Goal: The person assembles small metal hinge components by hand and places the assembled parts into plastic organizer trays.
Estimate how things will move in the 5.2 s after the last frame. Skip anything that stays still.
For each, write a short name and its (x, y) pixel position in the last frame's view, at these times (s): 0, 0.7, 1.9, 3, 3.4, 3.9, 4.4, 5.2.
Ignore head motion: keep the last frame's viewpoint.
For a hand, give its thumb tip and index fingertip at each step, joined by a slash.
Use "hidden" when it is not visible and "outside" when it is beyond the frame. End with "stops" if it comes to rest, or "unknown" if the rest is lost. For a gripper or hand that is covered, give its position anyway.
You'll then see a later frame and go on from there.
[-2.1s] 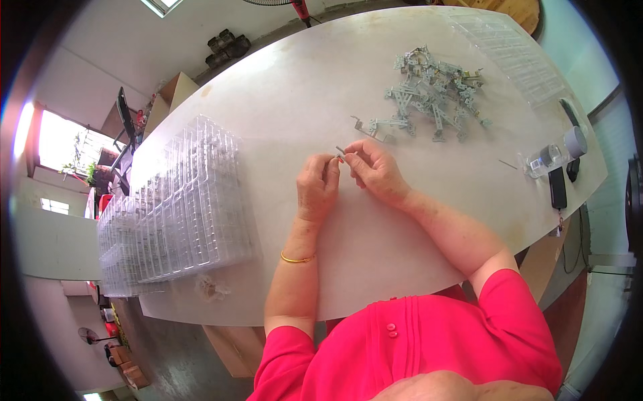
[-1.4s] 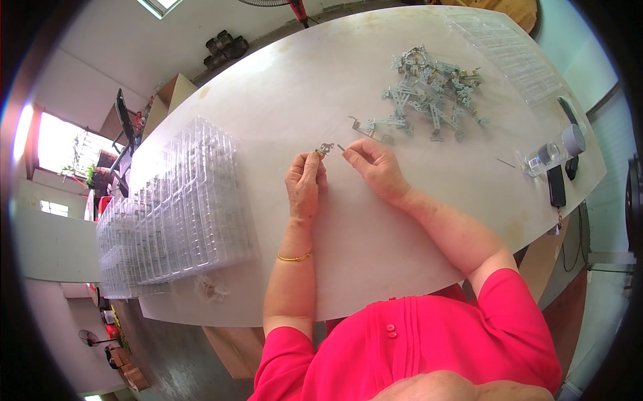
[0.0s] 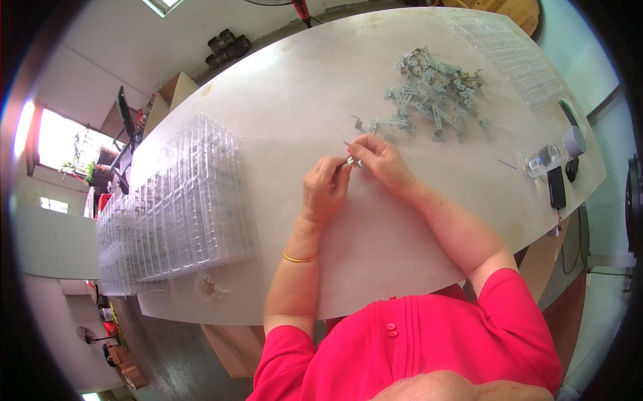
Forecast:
gray metal hinge bracket: (348, 162) (349, 155) (342, 145) (314, 152) (314, 151) (314, 151) (324, 149) (326, 144)
thin metal pin: (348, 144) (356, 132) (342, 153) (345, 148) (346, 145) (345, 144) (357, 142) (359, 141)
left hand: (347, 165)/(344, 162) (338, 166)/(334, 155) (341, 164)/(329, 143) (314, 157)/(311, 159) (314, 160)/(308, 159) (315, 159)/(304, 156) (326, 156)/(318, 154) (327, 154)/(320, 152)
right hand: (352, 151)/(349, 153) (362, 137)/(356, 139) (350, 157)/(350, 155) (353, 153)/(353, 156) (353, 152)/(355, 154) (353, 148)/(354, 151) (363, 147)/(363, 150) (365, 144)/(366, 148)

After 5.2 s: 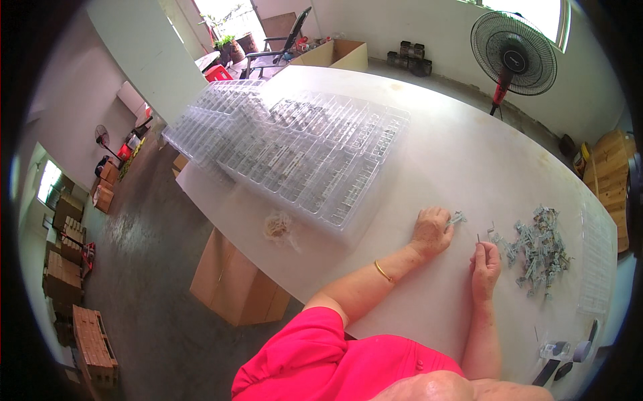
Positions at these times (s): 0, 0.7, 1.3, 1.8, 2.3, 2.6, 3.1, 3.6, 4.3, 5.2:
gray metal hinge bracket: (455, 219) (464, 213) (332, 103) (327, 107) (331, 108) (332, 111) hidden hidden hidden hidden
gray metal hinge bracket: (494, 237) (494, 237) (494, 237) (494, 237) (494, 237) (494, 237) (494, 237) (494, 237) (489, 238) (466, 229)
thin metal pin: (478, 239) (481, 236) (478, 235) (477, 236) (476, 235) (476, 239) (462, 236) (443, 246) (438, 256) (473, 240)
left hand: (450, 226)/(447, 220) (458, 221)/(455, 218) (327, 108)/(324, 108) (320, 112)/(318, 111) (326, 112)/(321, 109) (325, 114)/(321, 112) (455, 155)/(451, 147) (480, 218)/(475, 208) (480, 229)/(474, 222) (455, 211)/(457, 209)
right hand: (480, 245)/(477, 247) (483, 243)/(480, 245) (479, 241)/(476, 244) (477, 242)/(475, 244) (477, 242)/(475, 243) (478, 246)/(475, 249) (465, 244)/(464, 244) (448, 253)/(449, 250) (446, 262)/(442, 261) (477, 248)/(471, 247)

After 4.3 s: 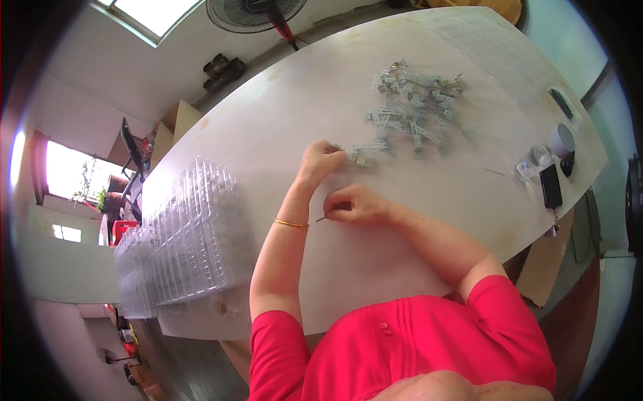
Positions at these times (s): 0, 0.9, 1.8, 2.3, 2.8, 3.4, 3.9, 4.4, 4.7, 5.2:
gray metal hinge bracket: (351, 156) (307, 184) (317, 184) (317, 181) (321, 185) (322, 188) (316, 185) (313, 184) (314, 184) (320, 186)
thin metal pin: (321, 219) (328, 181) (329, 174) (329, 174) (328, 175) (325, 178) (334, 165) (329, 173) stops
left hand: (343, 154)/(337, 152) (300, 172)/(302, 168) (317, 178)/(319, 176) (317, 179)/(315, 176) (325, 184)/(321, 179) (330, 187)/(326, 182) (317, 181)/(316, 177) (311, 180)/(312, 176) (313, 180)/(313, 177) (321, 185)/(318, 180)
right hand: (332, 215)/(330, 217) (337, 183)/(334, 186) (336, 175)/(334, 179) (336, 177)/(333, 173) (335, 178)/(331, 172) (332, 180)/(332, 181) (339, 171)/(340, 173) (335, 177)/(338, 179) (335, 177)/(338, 179) (334, 177)/(333, 177)

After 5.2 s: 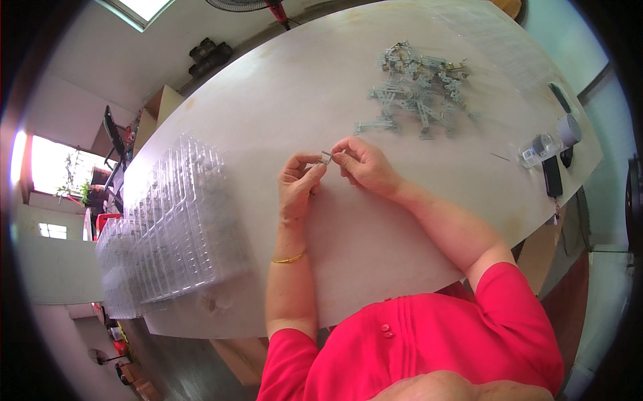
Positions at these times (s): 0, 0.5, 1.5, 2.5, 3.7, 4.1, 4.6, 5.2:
gray metal hinge bracket: (323, 164) (330, 163) (342, 171) (322, 165) (307, 148) (318, 149) (319, 151) (337, 159)
thin metal pin: (328, 154) (326, 154) (337, 152) (340, 141) (336, 145) (334, 145) (333, 147) (339, 138)
left hand: (322, 165)/(318, 159) (324, 165)/(322, 161) (340, 180)/(338, 175) (309, 155)/(327, 149) (304, 153)/(313, 153) (313, 155)/(321, 158) (315, 158)/(317, 160) (333, 164)/(331, 166)
right hand: (337, 156)/(335, 156) (342, 158)/(332, 159) (342, 147)/(339, 155) (346, 142)/(342, 149) (340, 148)/(338, 153) (340, 147)/(336, 152) (341, 150)/(341, 146) (344, 145)/(344, 143)

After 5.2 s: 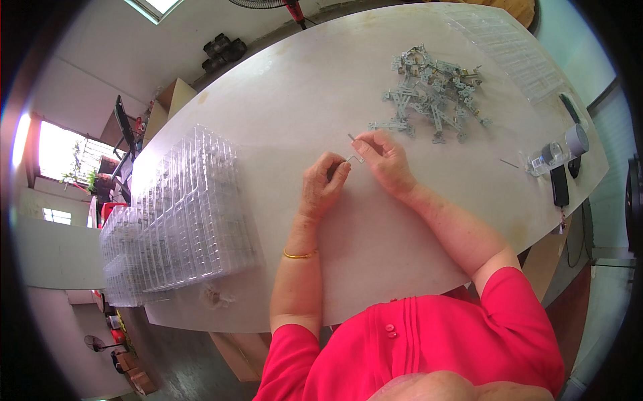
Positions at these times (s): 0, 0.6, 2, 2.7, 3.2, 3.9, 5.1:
gray metal hinge bracket: (349, 158) (324, 152) (352, 162) (346, 159) (348, 155) (342, 142) (350, 144)
thin metal pin: (352, 137) (346, 142) (351, 137) (355, 136) (361, 127) (344, 155) (359, 127)
left hand: (344, 163)/(342, 165) (319, 153)/(326, 156) (351, 167)/(349, 166) (345, 157)/(341, 151) (343, 162)/(345, 150) (337, 160)/(330, 140) (340, 162)/(341, 147)
right hand: (356, 145)/(357, 143) (352, 148)/(354, 150) (359, 142)/(352, 146) (360, 139)/(354, 143) (366, 131)/(361, 133) (353, 157)/(354, 155) (366, 131)/(361, 131)

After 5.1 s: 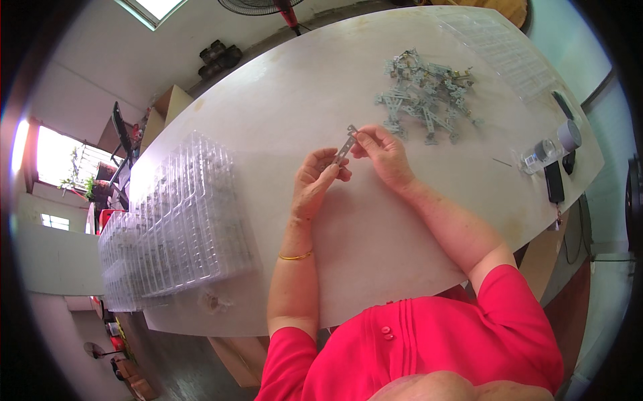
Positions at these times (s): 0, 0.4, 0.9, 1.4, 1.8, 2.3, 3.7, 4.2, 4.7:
gray metal hinge bracket: (345, 148) (344, 147) (349, 150) (316, 127) (170, 202) hidden hidden hidden hidden
thin metal pin: (354, 131) (357, 129) (361, 127) (365, 125) (365, 126) (364, 128) (342, 151) hidden hidden
left hand: (335, 166)/(336, 151) (335, 163)/(327, 154) (344, 160)/(338, 159) (317, 143)/(309, 143) (178, 223)/(174, 221) (171, 248)/(172, 250) (197, 222)/(193, 225) (364, 140)/(365, 129) (377, 136)/(380, 126)
right hand: (360, 135)/(356, 135) (361, 132)/(356, 133) (367, 135)/(363, 135) (370, 132)/(367, 132) (370, 132)/(367, 134) (368, 134)/(366, 137) (346, 157)/(347, 154) (325, 209)/(318, 208) (330, 206)/(325, 205)

